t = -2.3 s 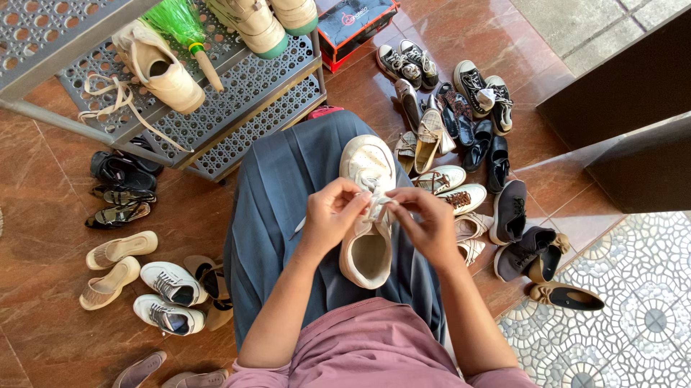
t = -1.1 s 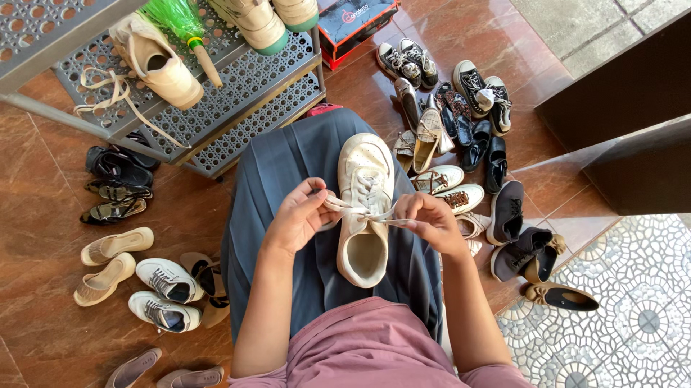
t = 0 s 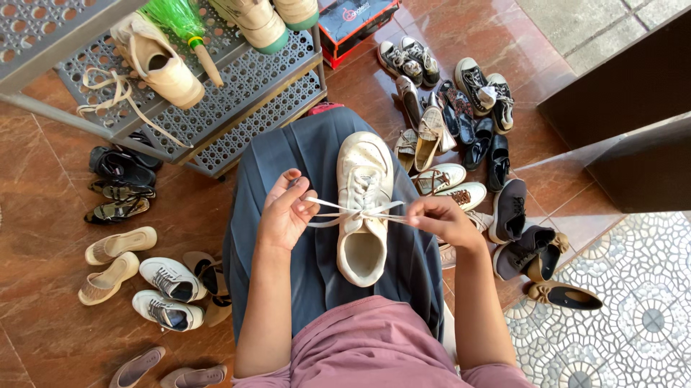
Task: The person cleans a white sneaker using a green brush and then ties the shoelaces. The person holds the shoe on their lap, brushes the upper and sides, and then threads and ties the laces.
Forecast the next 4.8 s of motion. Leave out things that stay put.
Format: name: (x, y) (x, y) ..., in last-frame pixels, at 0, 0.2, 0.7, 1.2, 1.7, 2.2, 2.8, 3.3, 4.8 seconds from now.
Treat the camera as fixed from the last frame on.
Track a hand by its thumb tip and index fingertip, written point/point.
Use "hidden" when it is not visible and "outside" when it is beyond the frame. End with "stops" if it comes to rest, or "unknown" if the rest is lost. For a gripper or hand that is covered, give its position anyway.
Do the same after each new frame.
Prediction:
white sneaker: (364, 208) (364, 207) (363, 211) (353, 219) (321, 173) (236, 76) (211, 62) (198, 55) (206, 35)
white sneaker: (159, 61) (159, 61) (159, 61) (159, 61) (159, 61) (159, 61) (159, 61) hidden (252, 87)
green brush with wooden handle: (191, 34) (191, 34) (191, 34) (191, 34) (191, 34) (214, 60) (149, 73) (158, 82) (268, 137)
left hand: (304, 184)/(297, 173) (300, 182)/(293, 172) (294, 178)/(291, 178) (321, 215)/(323, 205) (307, 191)/(329, 194) (258, 93)/(262, 103) (248, 162)/(260, 166) (266, 170)/(274, 170) (293, 182)/(279, 169)
right hand: (412, 222)/(412, 222) (430, 221)/(430, 224) (440, 218)/(437, 228) (407, 253)/(408, 237) (366, 223)/(376, 192) (310, 119)/(315, 109) (263, 77)/(266, 64) (241, 60)/(236, 42) (369, 160)/(354, 135)

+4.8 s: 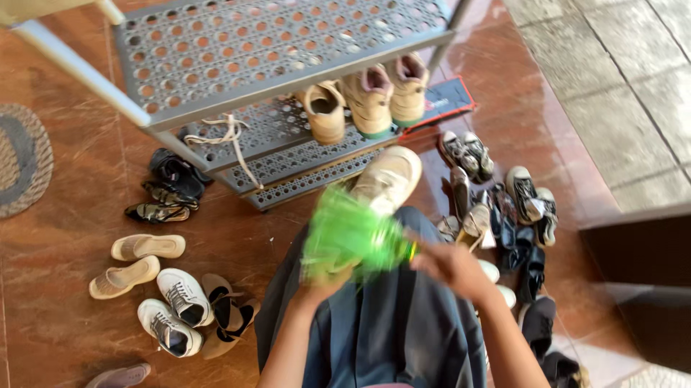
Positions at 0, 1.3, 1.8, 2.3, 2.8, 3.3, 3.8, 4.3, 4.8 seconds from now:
white sneaker: (378, 196) (379, 217) (371, 211) (364, 233) (381, 230) (377, 231) (381, 244) (376, 250) (363, 246)
green brush with wooden handle: (373, 241) (429, 197) (478, 169) (460, 166) (399, 250) (391, 242) (421, 230) (428, 213) (424, 232)
left hand: (356, 261)/(347, 244) (361, 266)/(344, 275) (349, 263)/(327, 270) (352, 291)/(347, 287) (371, 304)/(360, 278) (347, 276)/(323, 233) (348, 268)/(346, 266) (351, 258)/(350, 248) (360, 272)/(357, 271)
right hand: (436, 260)/(427, 231) (466, 238)/(459, 223) (477, 223)/(479, 206) (472, 227)/(473, 211) (474, 259)/(468, 251) (452, 252)/(456, 254) (426, 251)/(429, 248) (435, 236)/(434, 235) (435, 227)/(441, 228)

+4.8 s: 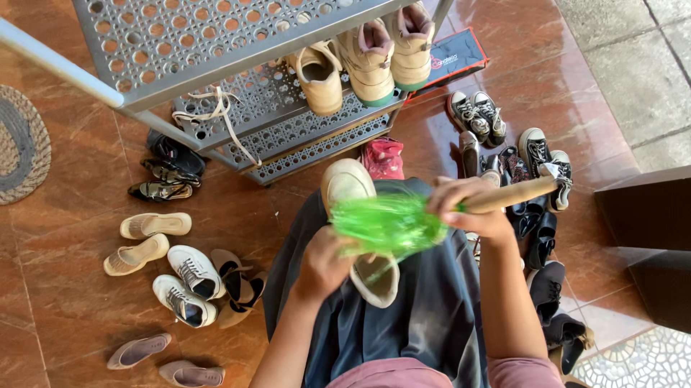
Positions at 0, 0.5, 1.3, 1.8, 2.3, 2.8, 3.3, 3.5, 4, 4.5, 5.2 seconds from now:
white sneaker: (360, 228) (383, 242) (367, 216) (368, 227) (369, 249) (375, 252) (371, 251) (369, 252) (372, 252) (372, 251) (361, 191)
green brush with wooden handle: (426, 216) (424, 187) (398, 217) (449, 162) (496, 185) (479, 188) (495, 208) (476, 230) (430, 206) (478, 185) (428, 262)
left hand: (359, 252)/(356, 251) (433, 282)/(440, 274) (415, 282)/(417, 266) (408, 298)/(412, 295) (364, 210)/(353, 179) (368, 210)/(353, 173) (393, 249)/(397, 232) (379, 191)/(379, 180) (356, 183)/(378, 184) (366, 195)/(387, 191) (343, 214)/(335, 192)
right hand: (440, 204)/(446, 205) (429, 194)/(437, 190) (413, 235)/(420, 231) (435, 173)/(442, 166) (506, 199)/(523, 190) (469, 198)/(492, 193) (505, 215)/(524, 210) (488, 246)/(503, 232) (431, 220)/(449, 214) (466, 193)/(486, 190) (437, 279)/(452, 264)

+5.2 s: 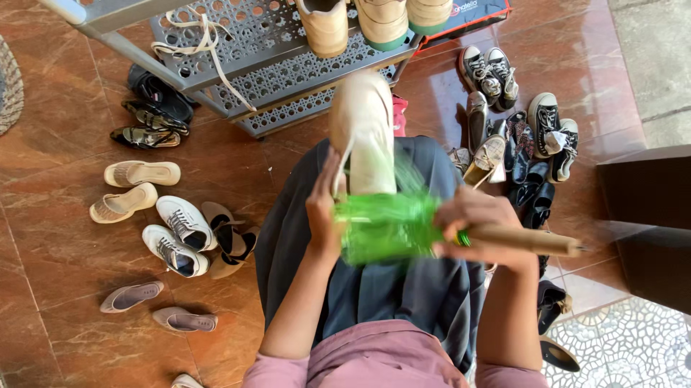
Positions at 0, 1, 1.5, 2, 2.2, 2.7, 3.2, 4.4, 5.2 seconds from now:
white sneaker: (364, 151) (365, 169) (340, 200) (355, 162) (372, 186) (390, 190) (365, 194) (355, 175) (407, 218)
green brush with wooden handle: (432, 230) (450, 209) (451, 164) (502, 135) (447, 160) (370, 167) outside outside outside
white shoelace: (206, 44) (206, 44) (206, 44) (206, 44) (206, 44) (206, 44) (206, 44) (276, 134) (551, 135)
left hand: (343, 175)/(336, 151) (333, 179)/(344, 169) (346, 195)/(354, 186) (326, 176)/(328, 164) (354, 190)/(359, 179) (392, 228)/(399, 219) (376, 228)/(387, 214) (363, 219)/(352, 190) (381, 238)/(401, 187)
right hand: (440, 247)/(457, 233) (463, 220)/(476, 208) (458, 182)/(478, 178) (487, 143)/(502, 154) (441, 183)/(459, 179) (381, 176)/(395, 169) outside (303, 136)/(295, 132) (582, 156)/(541, 161)

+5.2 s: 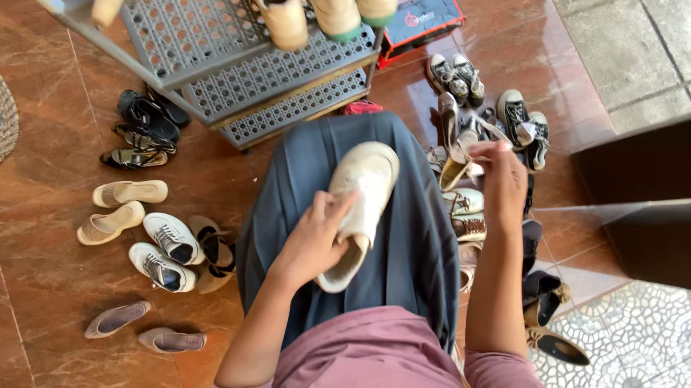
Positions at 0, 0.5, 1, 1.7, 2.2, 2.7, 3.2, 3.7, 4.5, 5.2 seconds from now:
white sneaker: (356, 213) (382, 240) (381, 236) (373, 239) (373, 239) (373, 239) (371, 230) (366, 228) stops
white shoelace: (483, 138) (445, 223) (441, 205) (444, 212) (406, 238) (394, 237) (387, 210) (448, 220) (442, 226) (443, 227)
left hand: (345, 242)/(354, 192) (366, 248)/(387, 233) (378, 255)/(374, 253) (326, 241)/(326, 249) (402, 254)/(388, 249) (389, 245)/(374, 241) (389, 218)/(374, 208) (387, 218)/(378, 210) (369, 245)/(375, 206) (356, 231)/(363, 211)
right hand: (502, 146)/(474, 157) (433, 222)/(401, 225) (474, 187)/(444, 175) (587, 189)/(570, 181) (420, 237)/(407, 224) (397, 242)/(390, 240) (393, 216)/(390, 214) (397, 213)/(393, 214) (391, 222)/(387, 223) (390, 222)/(386, 223)

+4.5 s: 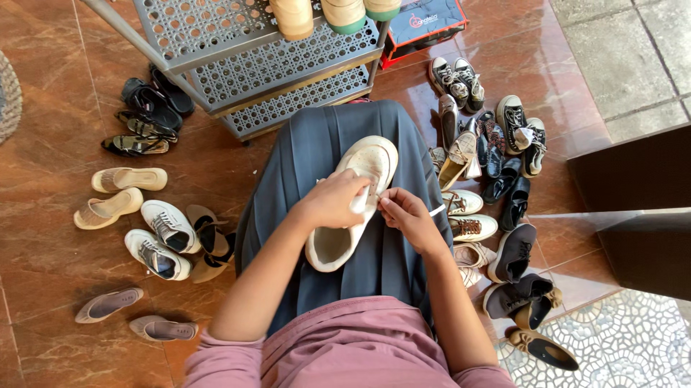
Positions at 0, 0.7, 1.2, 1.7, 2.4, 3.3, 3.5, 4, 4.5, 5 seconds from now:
white sneaker: (352, 203) (356, 199) (355, 208) (356, 208) (371, 202) (377, 204) (378, 203) (377, 201) (370, 206) (367, 206)
white shoelace: (434, 211) (436, 213) (436, 217) (438, 218) (393, 187) (402, 196) (402, 194) (397, 184) (389, 185) (373, 177)
left hand: (359, 220)/(369, 182) (348, 204)/(357, 185) (345, 204)/(349, 193) (357, 194)/(362, 186) (383, 193)/(380, 183) (397, 209)/(395, 189) (393, 199)/(397, 187) (380, 188)/(384, 184) (378, 185)/(379, 181) (364, 180)/(362, 176)
right hand: (384, 200)/(380, 201) (382, 200)/(379, 201) (383, 201)/(377, 202) (388, 199)/(382, 200) (399, 190)/(404, 187) (407, 193)/(412, 191) (406, 190)/(412, 188) (400, 189)/(400, 184) (393, 188)/(396, 180) (382, 182)/(383, 175)

